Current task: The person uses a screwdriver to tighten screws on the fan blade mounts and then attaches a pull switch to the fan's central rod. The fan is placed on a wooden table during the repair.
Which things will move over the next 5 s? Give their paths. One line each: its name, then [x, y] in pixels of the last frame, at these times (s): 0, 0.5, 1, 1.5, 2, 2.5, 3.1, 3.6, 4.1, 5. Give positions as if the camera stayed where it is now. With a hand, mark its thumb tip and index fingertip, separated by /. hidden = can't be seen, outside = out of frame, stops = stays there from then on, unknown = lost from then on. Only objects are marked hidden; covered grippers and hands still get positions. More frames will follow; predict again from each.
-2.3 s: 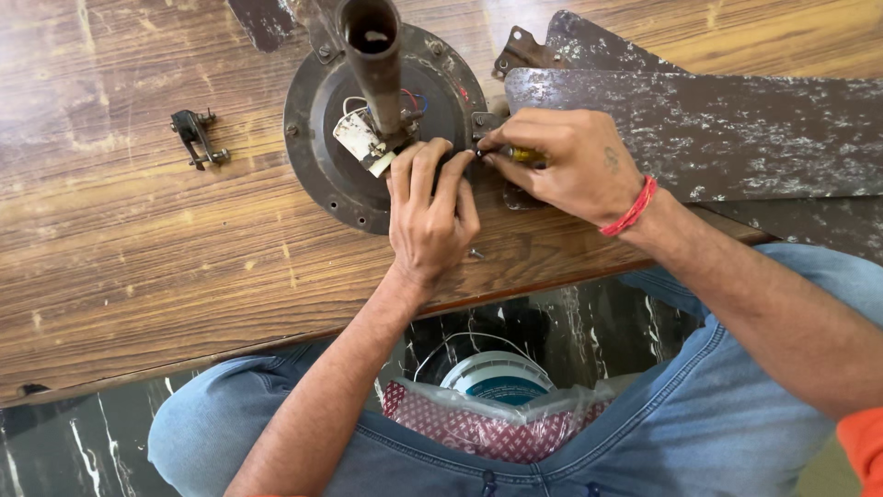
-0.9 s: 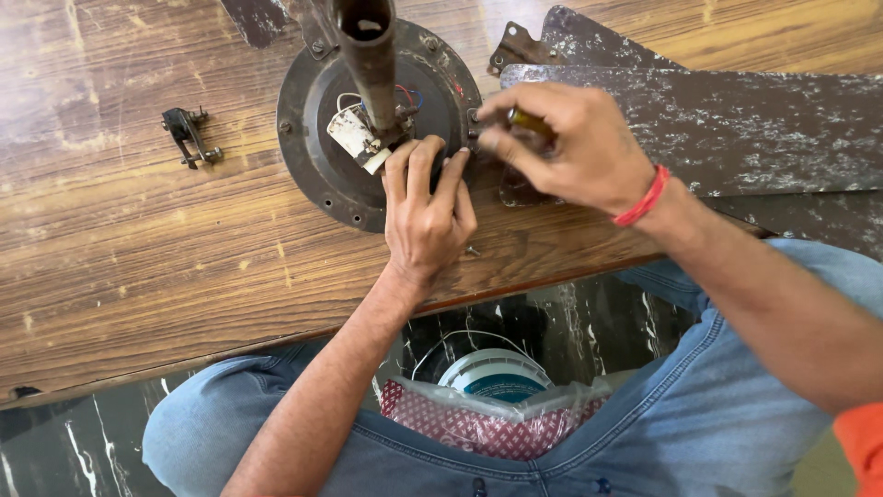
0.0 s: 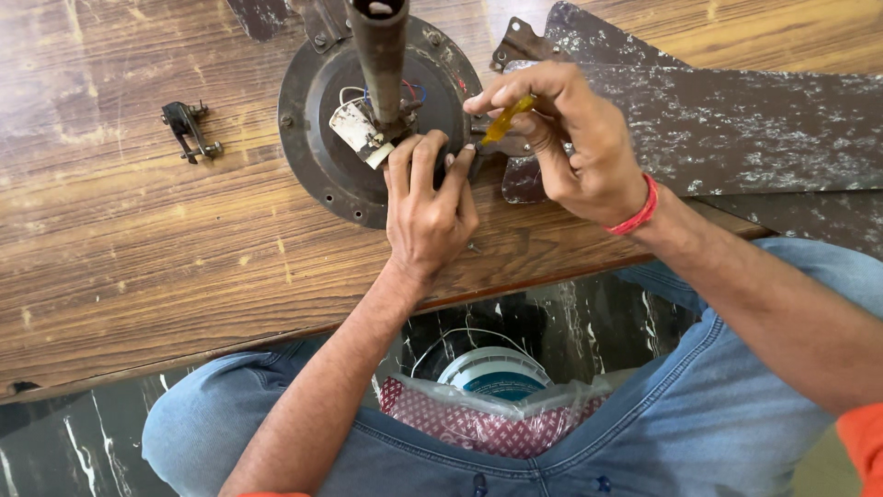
yellow screwdriver: [505, 120] [503, 122] [504, 123] [506, 123] [507, 121] [504, 121] [504, 120] [492, 133] [497, 125] [500, 107]
right hand: [512, 115]/[506, 101] [508, 121]/[500, 106] [505, 128]/[499, 100] [505, 127]/[499, 104] [505, 122]/[502, 97] [507, 120]/[501, 96] [503, 126]/[497, 98] [495, 139]/[491, 114] [498, 126]/[507, 98] [516, 102]/[521, 81]

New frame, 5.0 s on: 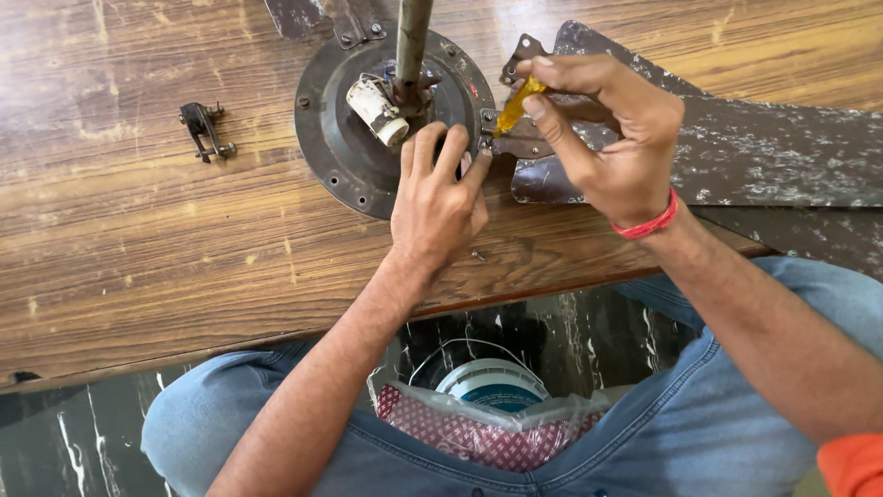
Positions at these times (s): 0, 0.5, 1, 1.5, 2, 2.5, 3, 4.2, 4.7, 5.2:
right hand: [532, 103]/[539, 82] [540, 97]/[546, 82] [547, 96]/[555, 84] [544, 96]/[555, 84] [539, 95]/[557, 76] [539, 99]/[559, 84] [532, 103]/[559, 87] [535, 97]/[559, 80] [539, 105]/[552, 94] [548, 105]/[555, 94]

